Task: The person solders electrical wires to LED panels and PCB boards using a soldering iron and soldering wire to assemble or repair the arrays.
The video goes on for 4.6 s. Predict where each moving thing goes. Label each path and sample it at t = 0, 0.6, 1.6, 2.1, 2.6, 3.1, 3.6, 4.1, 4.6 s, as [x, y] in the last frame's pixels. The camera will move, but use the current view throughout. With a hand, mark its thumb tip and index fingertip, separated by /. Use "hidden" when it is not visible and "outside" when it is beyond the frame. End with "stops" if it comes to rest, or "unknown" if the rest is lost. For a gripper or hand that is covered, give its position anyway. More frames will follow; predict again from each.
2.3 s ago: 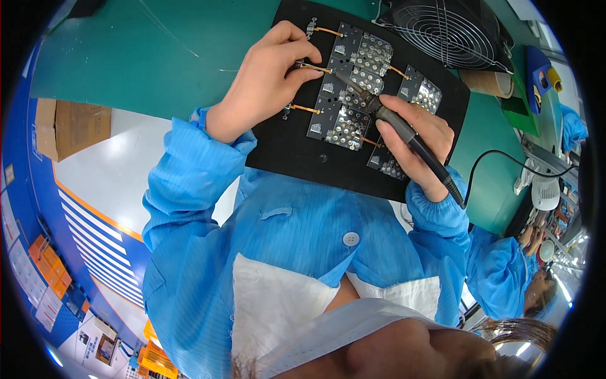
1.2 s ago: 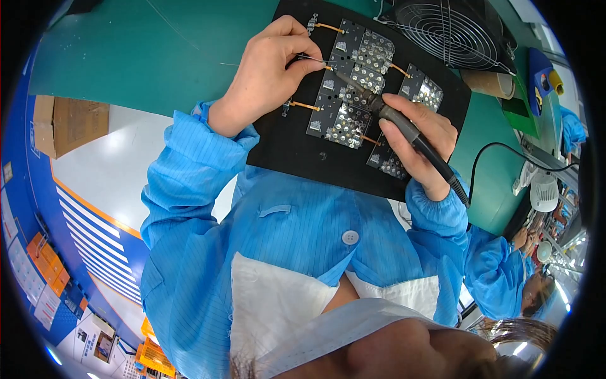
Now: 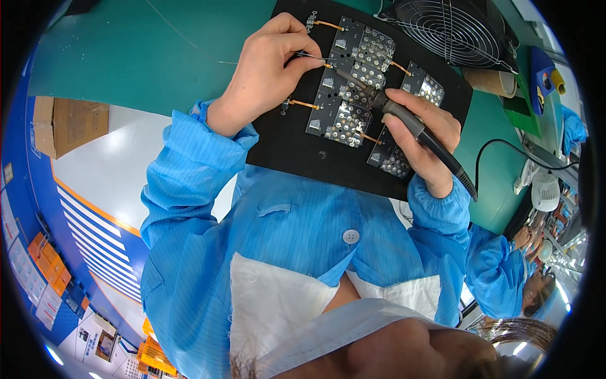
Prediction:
black soldering iron: [405, 118] [405, 119] [499, 167] [488, 146] [401, 125] [398, 125] [398, 124] [400, 123] [413, 139]
thin silver solder wire: [231, 63] [231, 63] [285, 42] [190, 66] [211, 67] [218, 60] [232, 60] [232, 61] [205, 56]
left hand: [317, 61]/[315, 53] [317, 61]/[316, 55] [274, 47]/[271, 41] [276, 58]/[278, 54] [297, 61]/[297, 56] [305, 60]/[306, 56] [316, 64]/[316, 54] [315, 63]/[314, 55] [287, 53]/[287, 46]
right hand: [386, 120]/[390, 91] [385, 121]/[389, 91] [493, 162]/[504, 149] [481, 136]/[492, 122] [379, 121]/[386, 93] [377, 125]/[382, 95] [380, 124]/[385, 94] [380, 124]/[386, 95] [389, 137]/[396, 108]

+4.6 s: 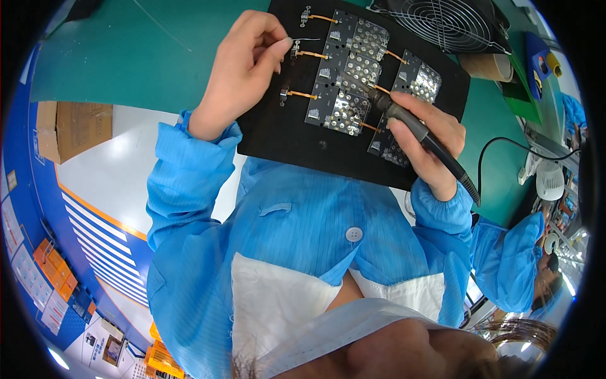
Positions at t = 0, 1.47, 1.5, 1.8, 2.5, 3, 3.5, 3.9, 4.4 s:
black soldering iron: [413, 124] [389, 148] [389, 148] [391, 149] [392, 146] [391, 146] [385, 146] [386, 145] [495, 150]
thin silver solder wire: [204, 54] [227, 86] [227, 86] [302, 80] [300, 81] [298, 82] [218, 92] [199, 86] [171, 77]
left hand: [284, 47]/[284, 41] [304, 89]/[303, 83] [304, 88]/[304, 82] [305, 86]/[305, 81] [305, 89]/[302, 85] [303, 90]/[300, 85] [297, 90]/[294, 83] [289, 88]/[288, 82] [266, 61]/[262, 60]
right hand: [389, 124]/[394, 94] [370, 144]/[372, 118] [370, 144]/[373, 118] [371, 146]/[373, 121] [371, 146]/[375, 118] [371, 147]/[373, 118] [367, 148]/[367, 118] [366, 147]/[368, 117] [485, 142]/[496, 125]

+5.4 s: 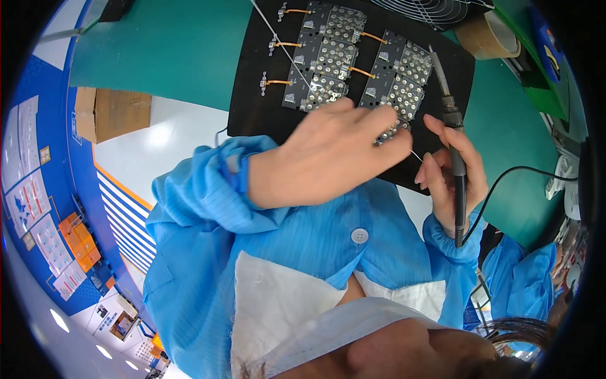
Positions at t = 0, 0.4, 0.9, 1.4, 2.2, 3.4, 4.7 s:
black soldering iron: [454, 135] [451, 125] [448, 103] [450, 106] [453, 111] [458, 111] [458, 110]
thin silver solder wire: [305, 81] [219, 20] [244, 15] [255, 13] [276, 8] [308, 8] [302, 10]
left hand: [371, 154]/[393, 143] [315, 55]/[320, 48] [328, 48]/[331, 40] [338, 47]/[341, 39] [357, 48]/[362, 40] [381, 47]/[384, 39] [377, 47]/[379, 38]
right hand: [430, 159]/[442, 126] [429, 140]/[442, 103] [429, 97]/[436, 75] unknown

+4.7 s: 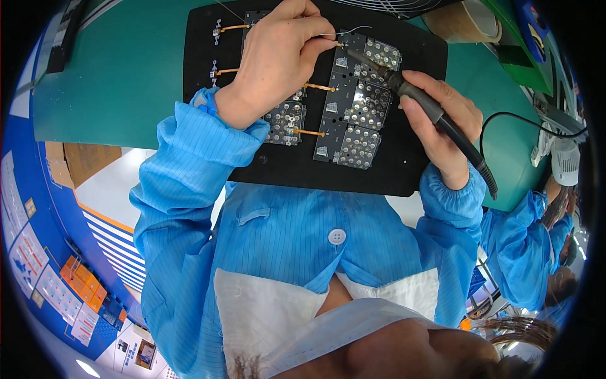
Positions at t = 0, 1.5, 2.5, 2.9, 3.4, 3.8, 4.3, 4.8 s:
black soldering iron: [425, 103] [503, 82] [412, 142] [412, 142] [412, 142] [408, 143] [407, 142] [412, 144]
thin silver solder wire: [239, 20] [188, 47] [214, 52] [211, 55] [212, 54] [220, 51] [225, 52] [237, 44]
left hand: [327, 43]/[328, 33] [275, 68]/[276, 62] [303, 86]/[306, 78] [300, 85]/[303, 77] [301, 86]/[304, 78] [305, 82]/[308, 77] [311, 79]/[312, 69] [319, 78]/[319, 69]
right hand: [401, 100]/[407, 74] [492, 76]/[508, 63] [390, 136]/[397, 112] [391, 138]/[398, 111] [390, 138]/[399, 113] [385, 139]/[393, 112] stops

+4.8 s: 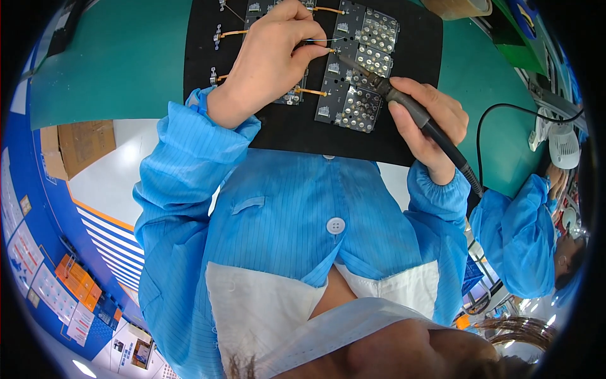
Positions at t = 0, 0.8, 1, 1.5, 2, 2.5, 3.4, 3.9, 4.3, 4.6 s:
black soldering iron: [412, 108] [417, 105] [417, 106] [415, 104] [418, 102] [449, 105] [428, 126] [402, 138] [403, 135] [404, 133]
thin silver solder wire: [239, 16] [242, 18] [241, 17] [235, 18] [238, 17] [233, 17] [210, 57] [226, 49] [240, 35] [246, 26]
left hand: [318, 50]/[318, 41] [321, 50]/[322, 41] [320, 49]/[319, 39] [316, 49]/[315, 39] [317, 48]/[317, 39] [312, 43]/[312, 33] [288, 83]/[290, 81] [298, 83]/[298, 78] [314, 74]/[314, 71] [319, 73]/[316, 71]
right hand: [388, 103]/[393, 80] [393, 104]/[402, 78] [392, 103]/[401, 77] [390, 101]/[398, 76] [393, 101]/[399, 75] [427, 94]/[435, 73] [408, 119]/[420, 93] [380, 132]/[386, 110] [383, 128]/[387, 108] [384, 127]/[388, 106]

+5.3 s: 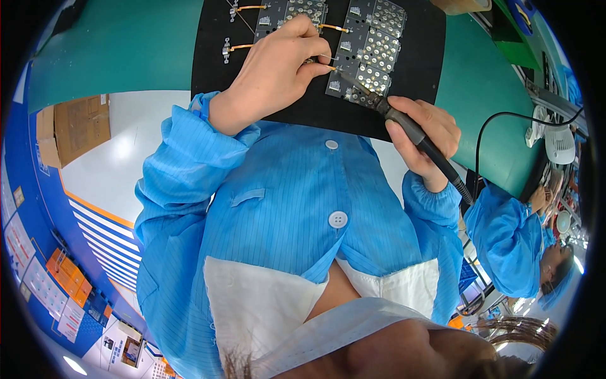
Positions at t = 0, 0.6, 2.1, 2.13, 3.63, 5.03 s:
black soldering iron: [407, 125] hidden [425, 127] [428, 124] [420, 110] [410, 105]
thin silver solder wire: [246, 24] [246, 24] [244, 31] [241, 32] [118, 106] hidden
black tray of LED circuit boards: [320, 43] [320, 43] [320, 43] [320, 43] [282, 33] hidden
left hand: [323, 66]/[323, 56] [322, 64]/[320, 56] [319, 66]/[318, 59] [319, 65]/[319, 58] [135, 91]/[157, 66] unknown

